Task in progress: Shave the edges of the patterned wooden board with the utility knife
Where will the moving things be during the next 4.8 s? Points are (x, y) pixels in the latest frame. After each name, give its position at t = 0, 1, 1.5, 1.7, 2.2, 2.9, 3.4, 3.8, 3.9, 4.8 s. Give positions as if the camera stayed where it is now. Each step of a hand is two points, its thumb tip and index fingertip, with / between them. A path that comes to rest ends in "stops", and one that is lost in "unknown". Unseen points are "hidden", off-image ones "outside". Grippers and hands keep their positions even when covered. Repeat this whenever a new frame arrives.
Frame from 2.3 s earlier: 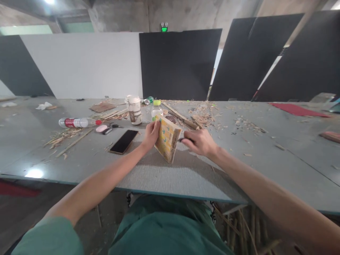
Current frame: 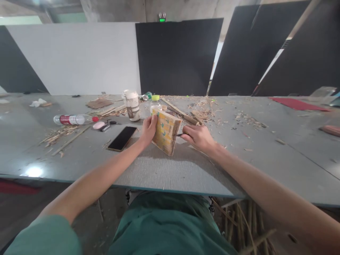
yellow and black utility knife: (182, 135) (182, 137) (179, 146) (180, 144) (182, 137) (181, 141) stops
right hand: (181, 136)/(184, 137) (179, 138)/(184, 141) (177, 145)/(184, 146) (178, 146)/(184, 147) (179, 140)/(184, 141) (179, 143)/(183, 144) stops

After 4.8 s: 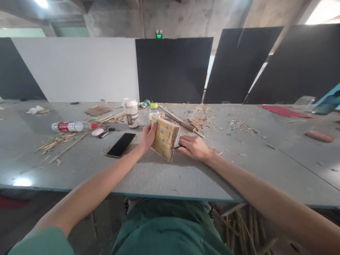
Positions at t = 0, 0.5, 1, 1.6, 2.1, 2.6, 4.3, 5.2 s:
yellow and black utility knife: (180, 147) (178, 151) (178, 151) (179, 151) (178, 154) (177, 158) (177, 152) (176, 154)
right hand: (177, 150)/(180, 150) (175, 154)/(180, 153) (175, 155)/(181, 153) (175, 155)/(181, 153) (176, 159)/(178, 154) (174, 160)/(177, 156) (176, 147)/(181, 154) (178, 146)/(181, 153)

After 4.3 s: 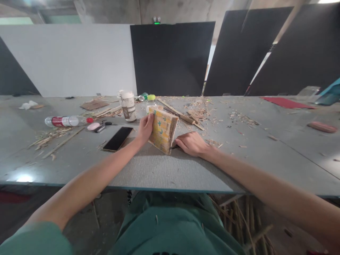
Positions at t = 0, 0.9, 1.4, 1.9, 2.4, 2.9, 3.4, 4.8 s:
yellow and black utility knife: (175, 145) (175, 147) (174, 149) (173, 149) (173, 149) (173, 149) (175, 148) (179, 134)
right hand: (175, 140)/(180, 147) (176, 139)/(179, 146) (174, 142)/(179, 147) (174, 141)/(180, 147) (173, 141)/(180, 147) (173, 142)/(180, 148) (175, 141)/(180, 148) (179, 138)/(179, 132)

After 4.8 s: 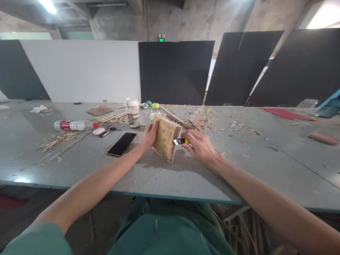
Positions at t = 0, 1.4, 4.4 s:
yellow patterned wooden board: (166, 139) (163, 142) (173, 136)
left hand: (156, 120)/(161, 128) (165, 124)/(167, 130) unknown

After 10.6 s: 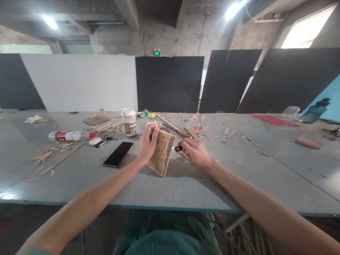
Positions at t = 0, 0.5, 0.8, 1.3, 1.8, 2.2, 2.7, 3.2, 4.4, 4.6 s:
yellow and black utility knife: (181, 149) (183, 145) (179, 149) (183, 142) (183, 143) (179, 148) (181, 143) (196, 134) (170, 163) (173, 153)
right hand: (177, 153)/(179, 149) (178, 151)/(182, 146) (176, 156)/(178, 150) (183, 140)/(186, 140) (181, 145)/(182, 145) (176, 151)/(179, 149) (175, 148)/(181, 145) (193, 134)/(194, 134) (169, 161)/(179, 167) (173, 152)/(180, 162)

